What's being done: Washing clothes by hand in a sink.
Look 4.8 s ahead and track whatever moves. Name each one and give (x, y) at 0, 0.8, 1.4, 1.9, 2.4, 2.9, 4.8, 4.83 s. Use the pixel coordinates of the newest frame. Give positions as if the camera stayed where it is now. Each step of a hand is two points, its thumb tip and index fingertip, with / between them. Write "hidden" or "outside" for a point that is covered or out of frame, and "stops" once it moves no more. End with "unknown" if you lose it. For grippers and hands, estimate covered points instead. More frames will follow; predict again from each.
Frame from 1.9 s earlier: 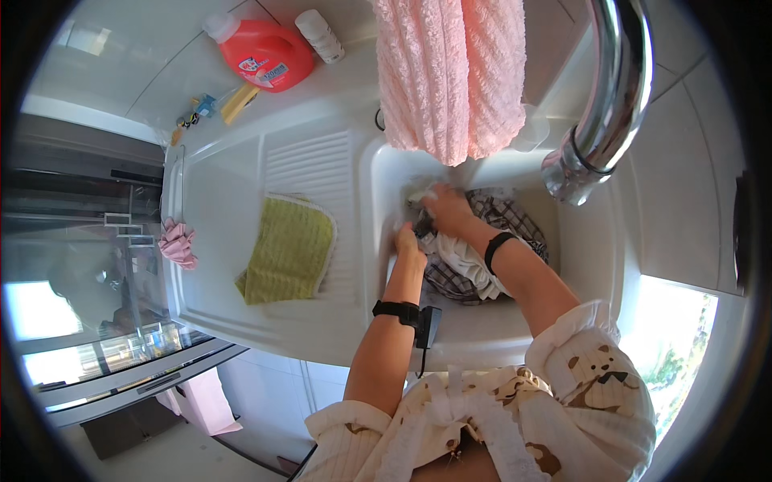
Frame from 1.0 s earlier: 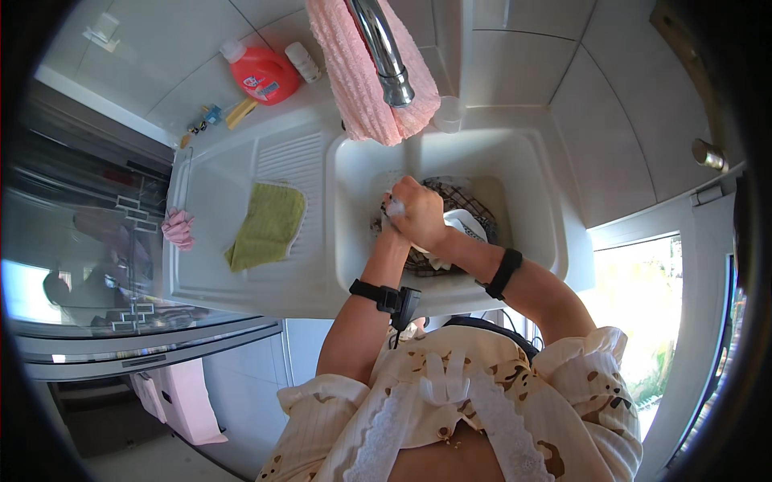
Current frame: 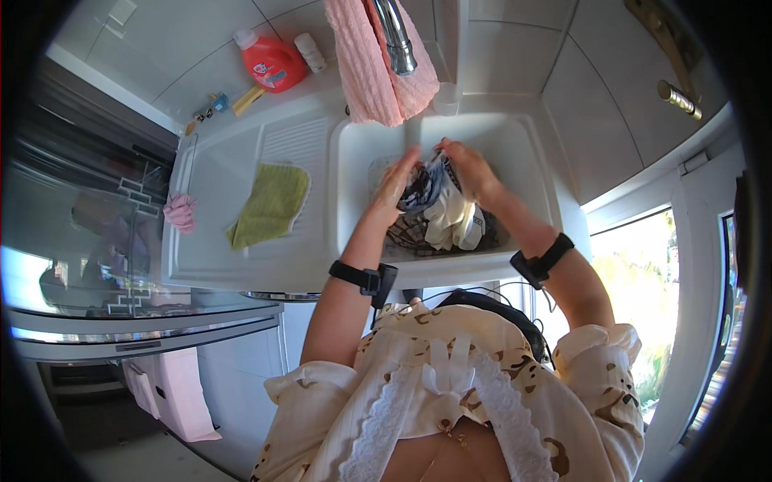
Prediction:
white shirt with black patterned trim: (444, 207) (456, 181) (475, 167) (440, 176) (455, 197) (422, 167) (372, 135) (373, 132)
left hand: (415, 143)/(426, 160) (370, 184)/(373, 178) (436, 163)/(435, 159) (365, 109)/(368, 125) (472, 164)/(454, 111) (387, 109)/(390, 105) (248, 69)/(271, 41) (245, 67)/(267, 41)
right hand: (445, 143)/(434, 145) (518, 133)/(511, 102) (499, 114)/(483, 80) (504, 149)/(499, 124) (449, 134)/(439, 114) (458, 163)/(450, 159) (451, 149)/(447, 150) (457, 143)/(454, 146)

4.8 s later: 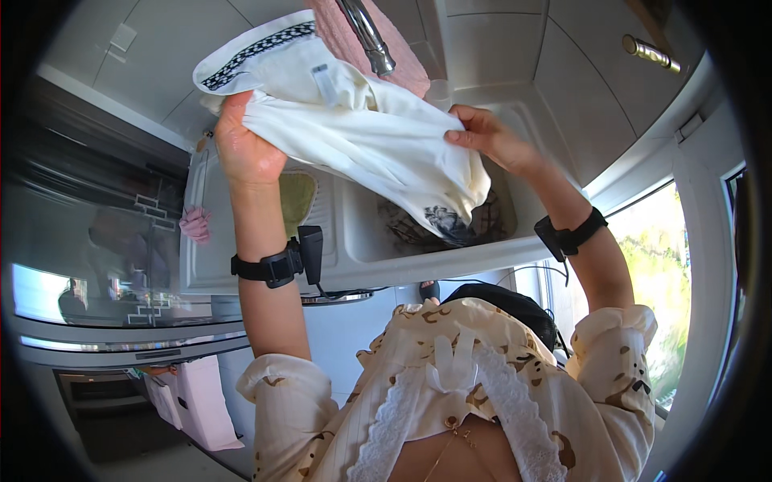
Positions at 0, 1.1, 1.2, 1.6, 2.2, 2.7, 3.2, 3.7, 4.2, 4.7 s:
white shirt with black patterned trim: (362, 130) (402, 142) (402, 142) (390, 145) (390, 157) (429, 143) (468, 154) (459, 139) (476, 126) (467, 133)
left hand: (240, 83)/(258, 58) (265, 89)/(293, 73) (268, 90)/(296, 73) (270, 89)/(300, 68) (338, 95)/(370, 80) (370, 99)/(381, 89) (451, 168)/(448, 155) (391, 95)/(399, 98) (398, 138)/(395, 128) (372, 141)/(373, 141)
right hand: (445, 134)/(444, 137) (501, 87)/(494, 88) (498, 91)/(490, 91) (484, 111)/(477, 110) (421, 150)/(415, 130) (453, 90)/(448, 68) (484, 96)/(473, 75) (521, 68)/(512, 53) (526, 13)/outside (517, 13)/outside

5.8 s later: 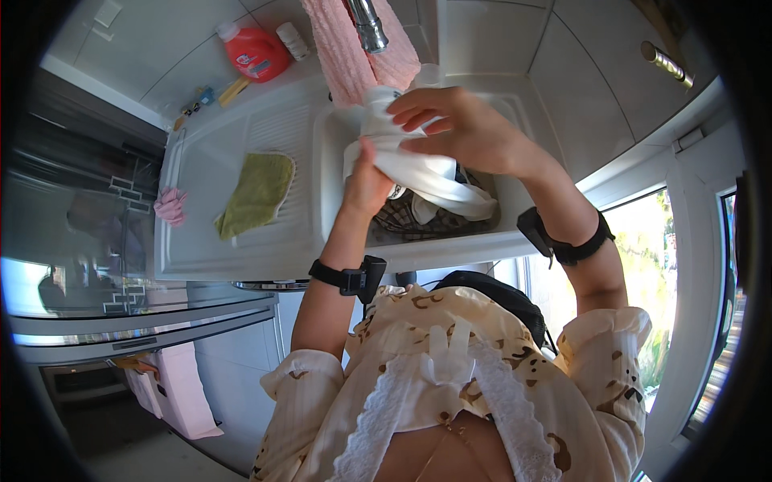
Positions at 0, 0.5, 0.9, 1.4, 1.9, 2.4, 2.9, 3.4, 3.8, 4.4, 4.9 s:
white shirt with black patterned trim: (416, 163) (393, 138) (365, 134) (355, 138) (406, 126) (444, 154) (439, 151) (440, 152) (420, 166) (429, 188) (429, 175)
left hand: (363, 133)/(395, 116) (285, 100)/(342, 83) (254, 90)/(312, 63) (263, 96)/(317, 80) (342, 115)/(358, 111) (372, 162)/(377, 155) (337, 135)/(341, 130) (336, 123)/(346, 115) (367, 128)/(365, 109) (408, 154)/(423, 151) (384, 154)/(389, 152)
right hand: (411, 150)/(399, 117) (457, 145)/(458, 137) (436, 225)/(426, 204) (406, 147)/(404, 133) (462, 90)/(453, 89) (507, 94)/(500, 92) (528, 111)/(522, 111) (533, 128)/(530, 128) (510, 164)/(511, 161) (434, 150)/(437, 159) (473, 133)/(466, 142)

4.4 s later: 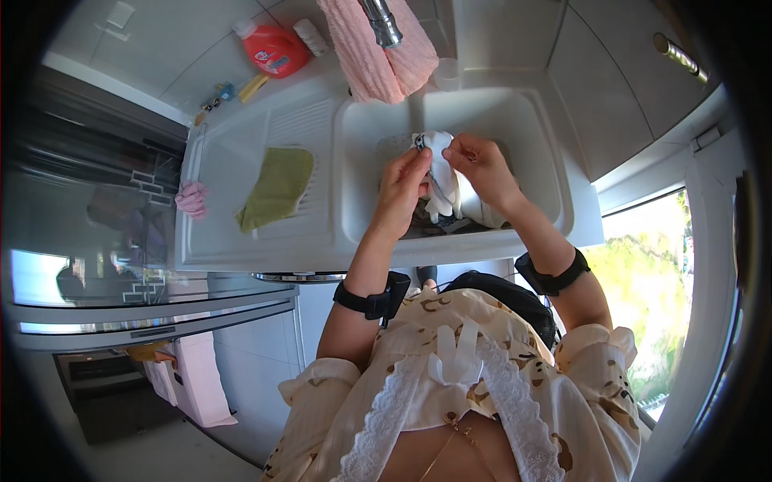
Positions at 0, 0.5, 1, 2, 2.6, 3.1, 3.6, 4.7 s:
white shirt with black patterned trim: (444, 183) (444, 170) (435, 183) (409, 174) (447, 173) (446, 179) (450, 180) (461, 192)
left hand: (423, 149)/(437, 147) (399, 150)/(404, 147) (412, 148)/(415, 148) (370, 134)/(363, 111) (431, 183)/(413, 150) (414, 152)/(423, 150) (400, 157)/(400, 154) (401, 158)/(421, 141)
right hand: (449, 146)/(452, 154) (488, 128)/(481, 137) (444, 174)/(447, 163) (484, 167)/(477, 157) (467, 125)/(456, 123) (473, 163)/(465, 148) (494, 123)/(482, 116) (394, 161)/(402, 132)

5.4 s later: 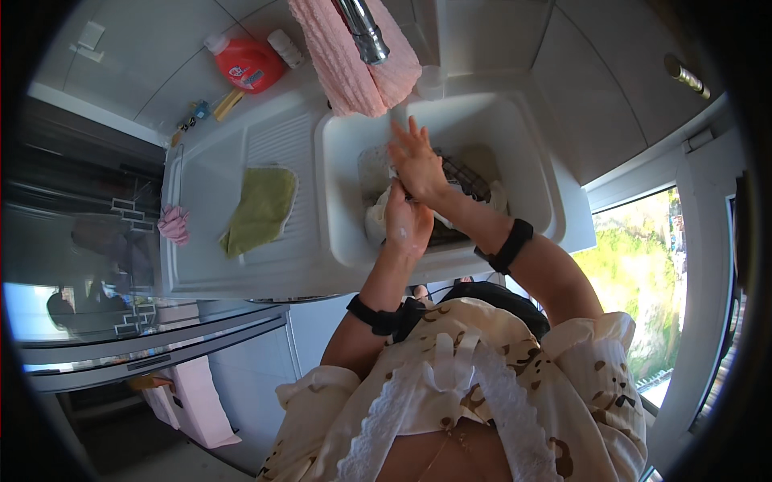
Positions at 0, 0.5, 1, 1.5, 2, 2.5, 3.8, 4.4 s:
white shirt with black patterned trim: (428, 205) (409, 204) (419, 193) (416, 187) (400, 194) (399, 197) (385, 182) (418, 146)
left hand: (390, 173)/(408, 156) (383, 171)/(418, 173) (392, 173)/(417, 162) (401, 170)/(422, 156) (398, 163)/(427, 150) (394, 178)/(410, 174) (356, 171)/(362, 147) (316, 123)/(324, 118)
right hand: (381, 159)/(386, 133) (406, 181)/(407, 189) (378, 215)/(376, 184) (411, 146)/(418, 123) (425, 131)/(416, 135) (422, 156)/(420, 165) (411, 166)/(398, 149) (502, 99)/(495, 77)

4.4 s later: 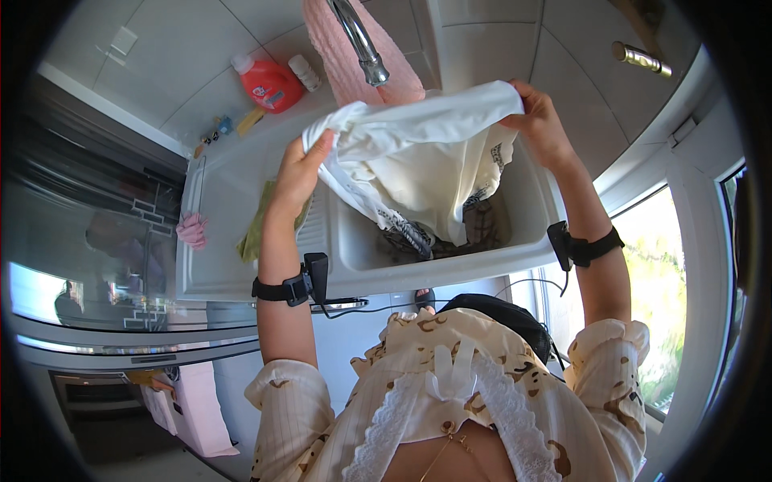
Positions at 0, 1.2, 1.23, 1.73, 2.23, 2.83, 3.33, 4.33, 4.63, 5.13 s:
white shirt with black patterned trim: (422, 157) (433, 238) (433, 238) (427, 242) (425, 224) (437, 233) (431, 247) (386, 193) (415, 210) (415, 218)
left hand: (334, 133)/(342, 130) (379, 255)/(370, 251) (382, 258)/(370, 252) (370, 272)/(365, 266) (352, 250)/(344, 244) (367, 254)/(371, 240) (415, 287)/(401, 272) (328, 166)/(354, 157) (363, 181)/(372, 175) (375, 188)/(386, 173)
right hand: (498, 115)/(492, 95) (490, 228)/(497, 224) (491, 227)/(497, 224) (493, 243)/(498, 238) (515, 195)/(522, 195) (526, 204)/(527, 202) (487, 264)/(499, 249) (392, 238)/(396, 182) (400, 207)/(401, 176) (379, 203)/(387, 185)

